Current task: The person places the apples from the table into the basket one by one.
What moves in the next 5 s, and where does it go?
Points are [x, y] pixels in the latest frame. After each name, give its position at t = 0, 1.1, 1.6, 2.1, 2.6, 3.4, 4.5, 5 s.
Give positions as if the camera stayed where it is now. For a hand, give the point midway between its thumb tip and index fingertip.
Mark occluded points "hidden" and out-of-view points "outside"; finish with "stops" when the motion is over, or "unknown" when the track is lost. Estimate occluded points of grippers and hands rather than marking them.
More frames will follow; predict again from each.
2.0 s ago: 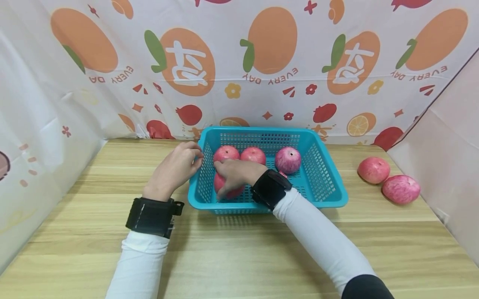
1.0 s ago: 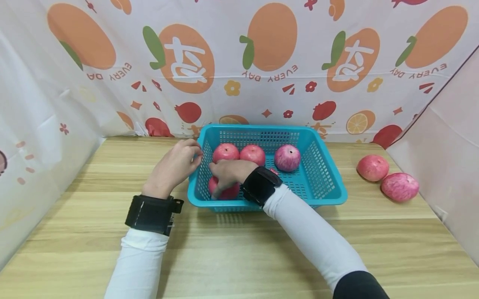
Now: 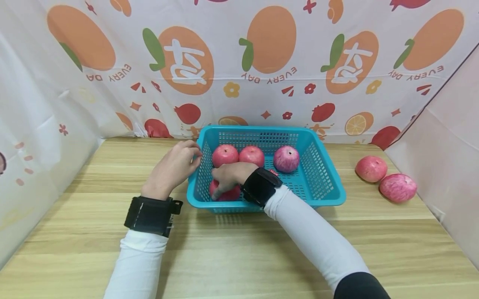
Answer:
right hand: [201, 192] [206, 165] [214, 155] [222, 151] [230, 149] [240, 151] [260, 148] [266, 146]

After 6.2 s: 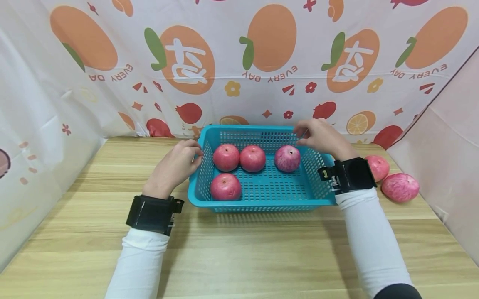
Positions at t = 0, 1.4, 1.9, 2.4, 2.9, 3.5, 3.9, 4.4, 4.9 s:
right hand: [283, 138] [309, 135] [316, 136] [328, 139] [333, 142] [342, 145] [346, 146] [351, 148] [353, 149]

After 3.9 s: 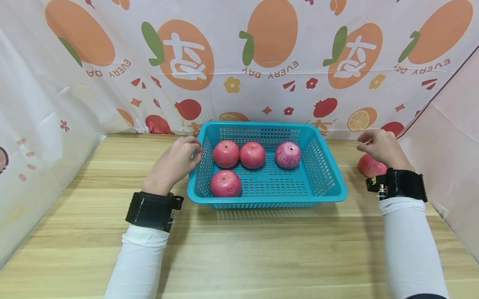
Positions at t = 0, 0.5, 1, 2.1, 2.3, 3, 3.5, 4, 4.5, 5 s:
red apple: [373, 166] [373, 166] [373, 166] [372, 166] [371, 166] [366, 165] [361, 167] [361, 167] [360, 163] [362, 157]
right hand: [347, 143] [352, 145] [353, 146] [355, 155] [356, 158] [351, 159] [341, 164] [341, 164] [342, 160] [344, 154]

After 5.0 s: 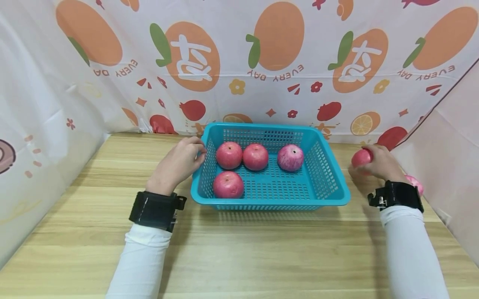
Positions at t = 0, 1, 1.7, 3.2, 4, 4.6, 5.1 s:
red apple: [366, 160] [363, 148] [360, 145] [349, 143] [344, 142] [339, 139] [335, 138]
right hand: [347, 157] [347, 144] [344, 141] [333, 140] [328, 139] [323, 137] [320, 136]

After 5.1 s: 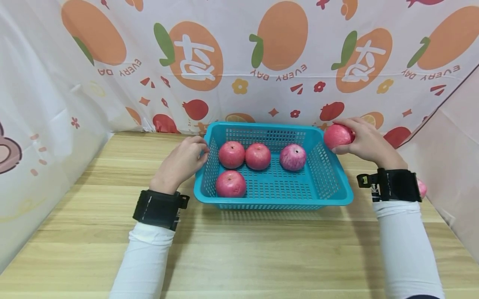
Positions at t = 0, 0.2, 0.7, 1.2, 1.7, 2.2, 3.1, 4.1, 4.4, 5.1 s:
red apple: [338, 138] [337, 138] [334, 138] [330, 137] [325, 137] [319, 138] [311, 142] [301, 147] [298, 148] [291, 150]
right hand: [323, 136] [322, 136] [318, 137] [314, 135] [309, 136] [303, 138] [294, 142] [283, 147] [281, 148] [274, 151]

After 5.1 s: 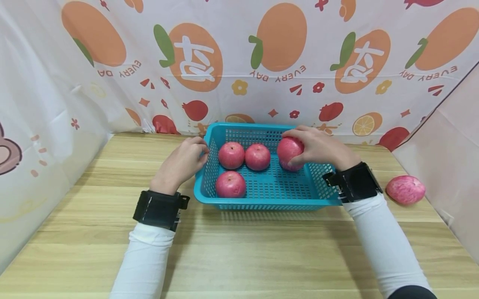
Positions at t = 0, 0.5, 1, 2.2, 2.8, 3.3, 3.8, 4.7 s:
red apple: [291, 150] [289, 151] [285, 153] [272, 162] [269, 166] [266, 171] [263, 178] [262, 183]
right hand: [274, 151] [271, 153] [266, 155] [254, 164] [250, 168] [247, 173] [244, 180] [242, 184]

